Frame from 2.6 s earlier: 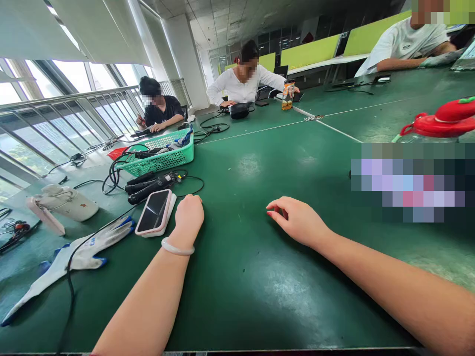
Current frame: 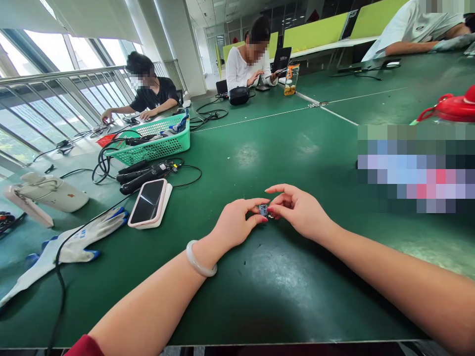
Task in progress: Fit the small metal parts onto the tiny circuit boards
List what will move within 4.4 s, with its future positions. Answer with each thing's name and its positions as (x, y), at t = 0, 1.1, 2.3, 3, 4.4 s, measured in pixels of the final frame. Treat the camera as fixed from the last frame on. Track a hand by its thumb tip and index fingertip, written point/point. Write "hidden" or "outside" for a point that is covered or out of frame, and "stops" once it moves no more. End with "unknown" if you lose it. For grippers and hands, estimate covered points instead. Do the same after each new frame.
tiny blue circuit board: (263, 210) (253, 202) (261, 212) (257, 211) (257, 208)
left hand: (265, 217)/(270, 202) (256, 206)/(258, 198) (266, 223)/(258, 212) (263, 219)/(256, 210) (263, 217)/(253, 210)
right hand: (269, 208)/(266, 195) (281, 212)/(283, 218) (275, 208)/(273, 215) (274, 212)/(275, 219) (268, 217)/(270, 222)

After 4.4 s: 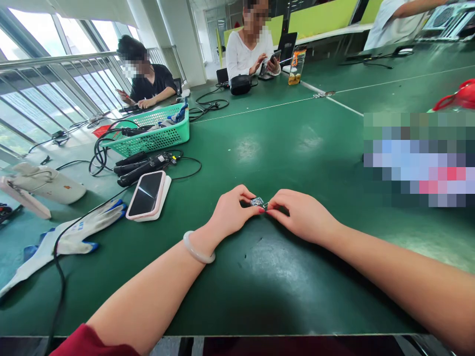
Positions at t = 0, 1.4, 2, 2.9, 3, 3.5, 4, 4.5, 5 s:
left hand: (264, 210)/(254, 203) (268, 210)/(254, 201) (269, 213)/(257, 205) (269, 217)/(258, 206) (269, 216)/(258, 206) (270, 217)/(258, 207) (267, 211)/(258, 203) (261, 202)/(262, 194) (191, 190)/(195, 187)
right hand: (269, 210)/(271, 215) (271, 203)/(267, 200) (270, 205)/(268, 211) (282, 201)/(279, 209) (280, 202)/(278, 209) (274, 200)/(272, 206) (271, 203)/(264, 201) (261, 209)/(268, 211) (275, 197)/(275, 203)

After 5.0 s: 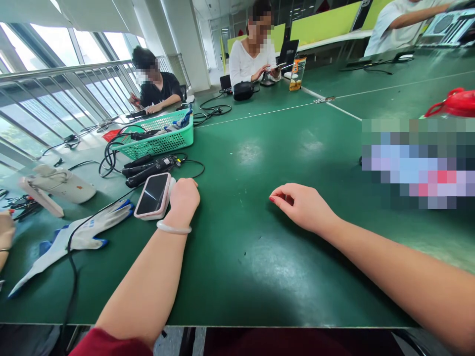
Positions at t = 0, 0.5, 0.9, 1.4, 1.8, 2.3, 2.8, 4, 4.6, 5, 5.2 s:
right hand: (274, 197)/(274, 203) (273, 197)/(274, 203) (267, 211)/(262, 202) (262, 207)/(257, 203) (266, 199)/(264, 202) (265, 202)/(266, 202) (266, 201)/(269, 197) (275, 204)/(275, 211) (281, 198)/(278, 203) (283, 202)/(284, 208) (284, 200)/(284, 207)

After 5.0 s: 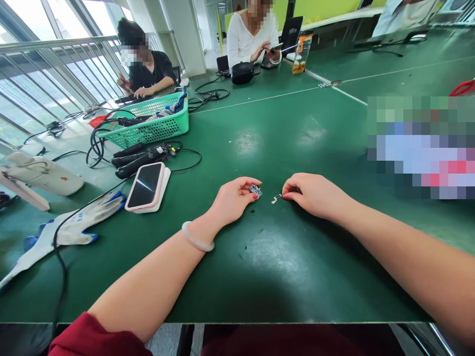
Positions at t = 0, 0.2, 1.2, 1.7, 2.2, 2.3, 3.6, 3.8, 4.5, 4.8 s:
tiny blue circuit board: (255, 190) (255, 190) (256, 191) (256, 192) (260, 199) (260, 199) (255, 189) stops
left hand: (255, 197)/(260, 184) (255, 197)/(260, 184) (257, 198)/(259, 186) (259, 199)/(259, 187) (269, 208)/(260, 200) (270, 209)/(261, 200) (263, 195)/(251, 189) (267, 199)/(254, 192) (266, 195)/(254, 187) (263, 195)/(256, 185)
right hand: (285, 193)/(285, 199) (286, 191)/(286, 199) (279, 198)/(278, 205) (280, 196)/(279, 202) (271, 196)/(269, 203) (269, 197)/(268, 203) (267, 200)/(265, 202) (271, 194)/(270, 195) (279, 190)/(273, 190) (281, 193)/(281, 198)

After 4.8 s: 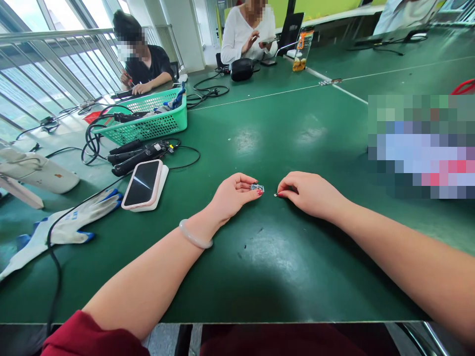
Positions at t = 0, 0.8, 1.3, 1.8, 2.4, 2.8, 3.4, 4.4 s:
left hand: (263, 194)/(256, 183) (269, 202)/(262, 189) (269, 200)/(262, 188) (255, 189)/(262, 179) (184, 178)/(190, 177) (190, 173)/(194, 172) (262, 188)/(266, 177) (255, 193)/(262, 181)
right hand: (281, 191)/(280, 197) (275, 187)/(275, 193) (270, 192)/(266, 190) (263, 196)/(268, 194) (278, 185)/(274, 185) (278, 188)/(273, 188) (268, 196)/(264, 191) (273, 196)/(270, 198)

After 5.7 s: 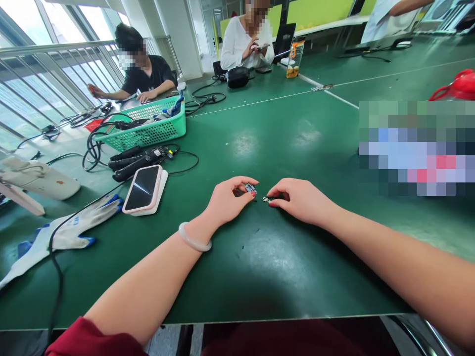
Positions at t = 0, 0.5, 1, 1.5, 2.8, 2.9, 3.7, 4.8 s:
tiny blue circuit board: (250, 188) (252, 191) (252, 192) (252, 193) (249, 190) (251, 191) (252, 192) (257, 199)
left hand: (255, 194)/(258, 184) (253, 195)/(254, 187) (254, 198)/(253, 189) (255, 199)/(251, 190) (252, 197)/(246, 190) (254, 198)/(248, 192) (255, 198)/(250, 192) (263, 207)/(257, 198)
right hand: (270, 201)/(269, 200) (266, 201)/(269, 202) (273, 189)/(272, 194) (281, 188)/(282, 194) (264, 204)/(268, 204) (261, 206)/(265, 205) (265, 201)/(267, 204) (265, 196)/(265, 199)

